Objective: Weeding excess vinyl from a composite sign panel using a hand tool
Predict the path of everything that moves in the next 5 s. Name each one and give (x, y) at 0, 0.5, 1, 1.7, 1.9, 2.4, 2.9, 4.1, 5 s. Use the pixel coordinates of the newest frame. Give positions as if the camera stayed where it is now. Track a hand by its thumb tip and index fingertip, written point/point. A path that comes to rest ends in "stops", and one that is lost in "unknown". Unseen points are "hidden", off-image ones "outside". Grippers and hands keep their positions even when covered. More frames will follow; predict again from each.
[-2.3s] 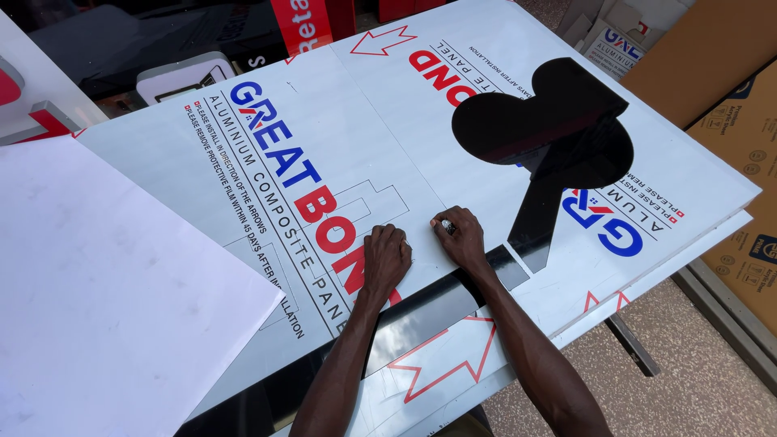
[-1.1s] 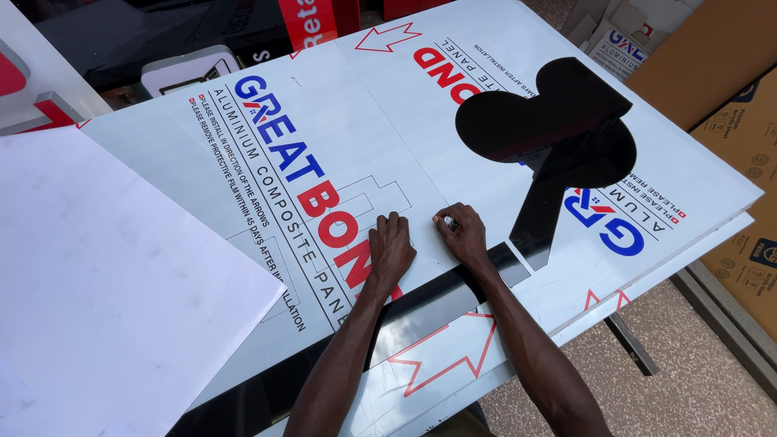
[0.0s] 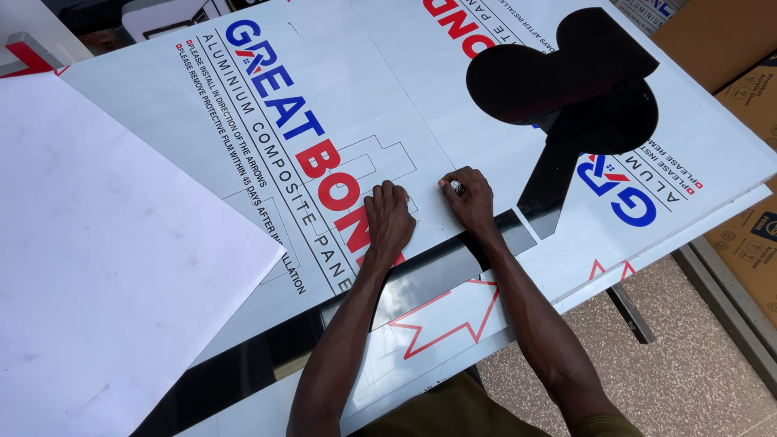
crumpled wad of protective film: (458, 187) (456, 184) (455, 186) (379, 203) (382, 205) (380, 205) (382, 204) (381, 196) (377, 194)
letter-shaped strip of printed film: (359, 183) (400, 203) (370, 198) (368, 189) (371, 194) (366, 211) (366, 209) (351, 205) (340, 194)
left hand: (400, 209)/(404, 203) (400, 207)/(406, 205) (365, 186)/(369, 184) (367, 180)/(366, 181) (370, 172)/(376, 172) (372, 222)/(366, 211) (370, 222)/(363, 222) (341, 217)/(342, 210) (314, 201)/(322, 193)
right hand: (440, 179)/(442, 183) (439, 179)/(442, 184) (437, 178)/(440, 183) (369, 209)/(369, 201) (374, 210)/(375, 210) (375, 211)/(371, 211) (373, 208)/(368, 205) (363, 199)/(360, 197) (361, 199)/(360, 185)

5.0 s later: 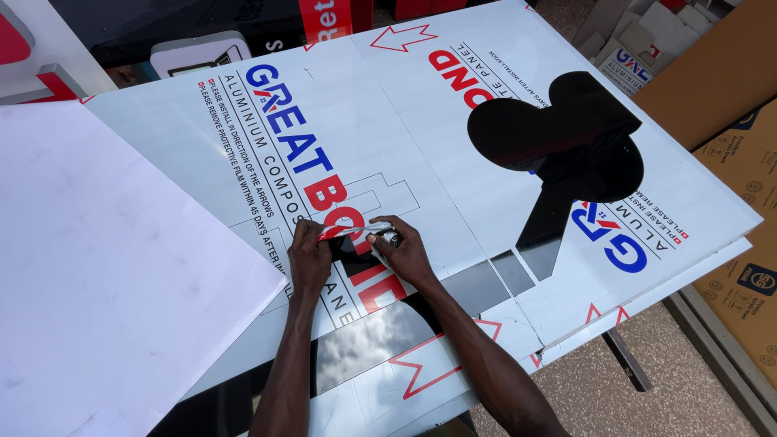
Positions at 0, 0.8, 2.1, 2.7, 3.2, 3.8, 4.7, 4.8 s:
crumpled wad of protective film: (385, 233) (399, 225) (331, 220) (334, 267) (336, 301) (333, 302) (425, 271) (466, 261)
letter-shaped strip of printed film: (348, 231) (394, 197) (281, 179) (309, 258) hidden hidden hidden hidden
left hand: (321, 236)/(330, 229) (365, 189)/(374, 189) (249, 188)/(231, 178) (309, 285)/(325, 268) (328, 283)/(327, 262) (324, 278)/(310, 253) (370, 307)/(430, 283) (377, 305)/(420, 280)
right hand: (370, 236)/(369, 223) (380, 229)/(399, 194) (310, 208)/(305, 193) (316, 270)/(326, 248) (330, 313)/(319, 276) (363, 291)/(354, 240) (401, 261)/(405, 267) (453, 236)/(451, 254)

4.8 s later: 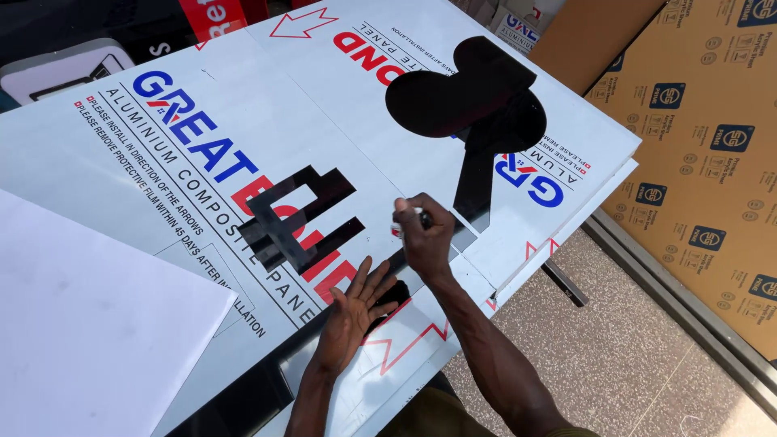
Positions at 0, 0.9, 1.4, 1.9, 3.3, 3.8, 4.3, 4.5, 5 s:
crumpled wad of protective film: (409, 223) (422, 273) (444, 292) (479, 413) outside outside outside outside (281, 430)
large white paper sheet: (91, 318) (91, 318) (91, 318) (91, 318) outside outside outside outside outside
left hand: (332, 286)/(371, 254) (363, 317)/(377, 293) (312, 347)/(319, 333) (424, 427)/(433, 412) outside outside outside outside outside/(249, 399)
right hand: (392, 202)/(393, 220) (418, 248)/(411, 272) (447, 265)/(457, 221) (470, 386)/(448, 339) outside outside (256, 399)/(250, 396) (245, 402)/(238, 398) outside/(266, 386)

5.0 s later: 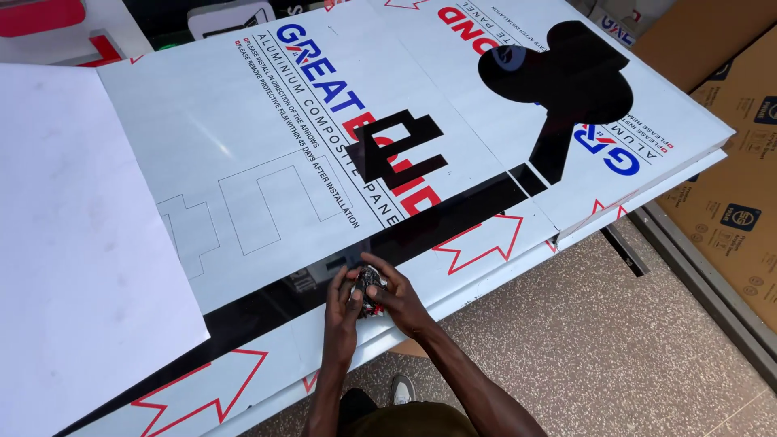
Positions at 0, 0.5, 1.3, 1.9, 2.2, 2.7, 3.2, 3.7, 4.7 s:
crumpled wad of protective film: (368, 289) (411, 218) (398, 217) stops
left hand: (354, 293)/(343, 268) (330, 228)/(333, 224) (324, 214)/(318, 217) (326, 216)/(316, 222) (324, 215)/(315, 221) (330, 216)/(317, 222) stops
right hand: (367, 285)/(362, 255) (390, 221)/(395, 203) (383, 217)/(384, 204) (381, 221)/(382, 208) stops

